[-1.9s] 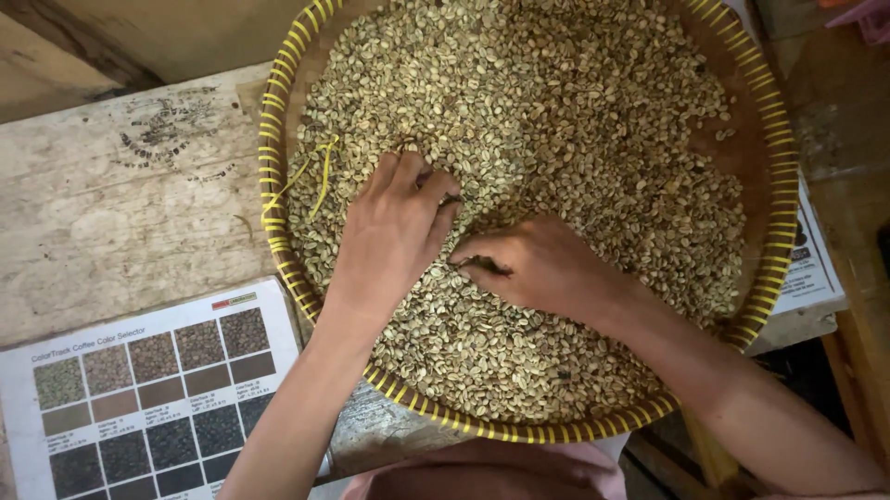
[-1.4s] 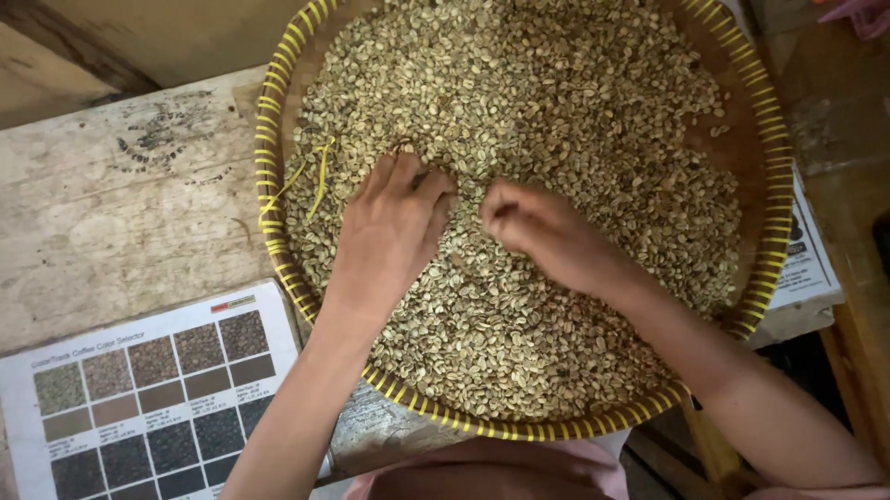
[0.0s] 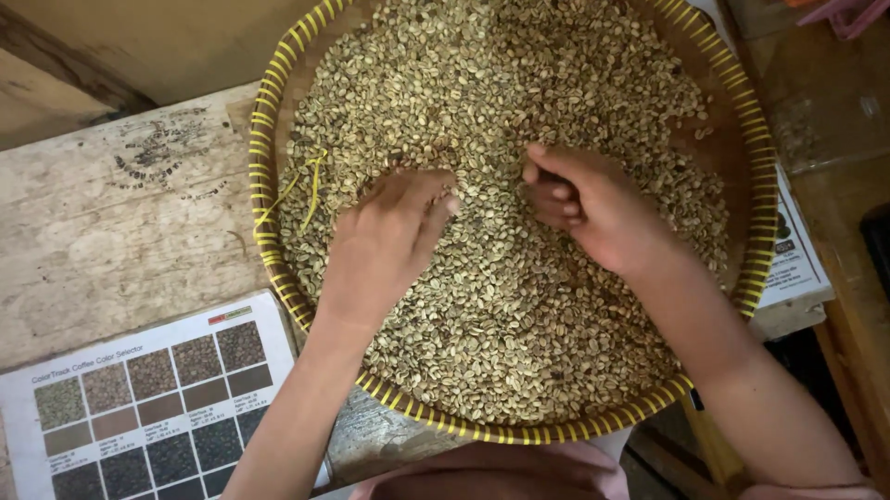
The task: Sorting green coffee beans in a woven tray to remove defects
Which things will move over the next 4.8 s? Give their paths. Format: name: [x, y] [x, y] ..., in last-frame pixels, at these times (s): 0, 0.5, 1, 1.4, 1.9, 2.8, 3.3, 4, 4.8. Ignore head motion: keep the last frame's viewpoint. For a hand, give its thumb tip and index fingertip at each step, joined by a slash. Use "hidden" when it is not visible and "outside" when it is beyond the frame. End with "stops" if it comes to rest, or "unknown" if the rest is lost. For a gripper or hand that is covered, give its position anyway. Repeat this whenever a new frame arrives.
left hand: [440, 198]/[461, 186] [451, 229]/[456, 212] [453, 225]/[460, 211] [455, 225]/[464, 213] [456, 225]/[464, 209] [457, 208]/[487, 198] [422, 183]/[432, 157] [384, 187]/[412, 161] [467, 248]/[467, 225]
right hand: [534, 157]/[521, 186] [520, 259]/[523, 256] [537, 297]/[520, 279] [537, 296]/[529, 266] [541, 204]/[536, 199] [565, 172]/[526, 164] [574, 128]/[563, 124] [460, 166]/[444, 142] [508, 214]/[495, 203]

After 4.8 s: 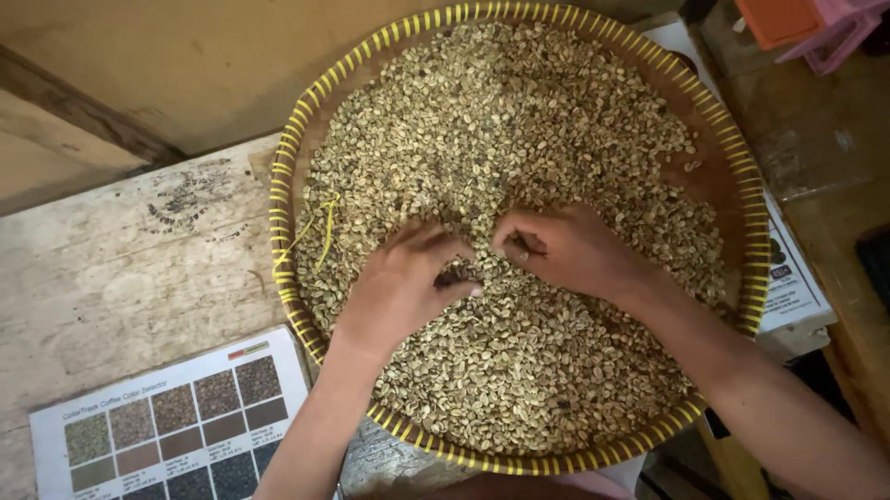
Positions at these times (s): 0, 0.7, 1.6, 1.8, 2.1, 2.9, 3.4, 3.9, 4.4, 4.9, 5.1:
handful of defective coffee beans: hidden hidden hidden hidden hidden hidden hidden [583, 232] [581, 209] [605, 175] [658, 145]
left hand: [471, 280]/[471, 259] [469, 268]/[477, 262] [471, 277]/[482, 271] [473, 277]/[484, 271] [480, 279]/[486, 270] [533, 338]/[514, 295] [502, 291]/[506, 277] [484, 282]/[489, 280] [488, 282]/[493, 283] [493, 291]/[499, 284] [495, 290]/[498, 286]
right hand: [510, 247]/[497, 236] [514, 257]/[502, 246] [522, 328]/[500, 306] [522, 332]/[500, 308] [523, 313]/[510, 292] [553, 213]/[552, 235] [542, 251]/[569, 278] [560, 201]/[527, 223] [596, 221]/[530, 186] [607, 175]/[567, 146] [664, 123]/[631, 106]

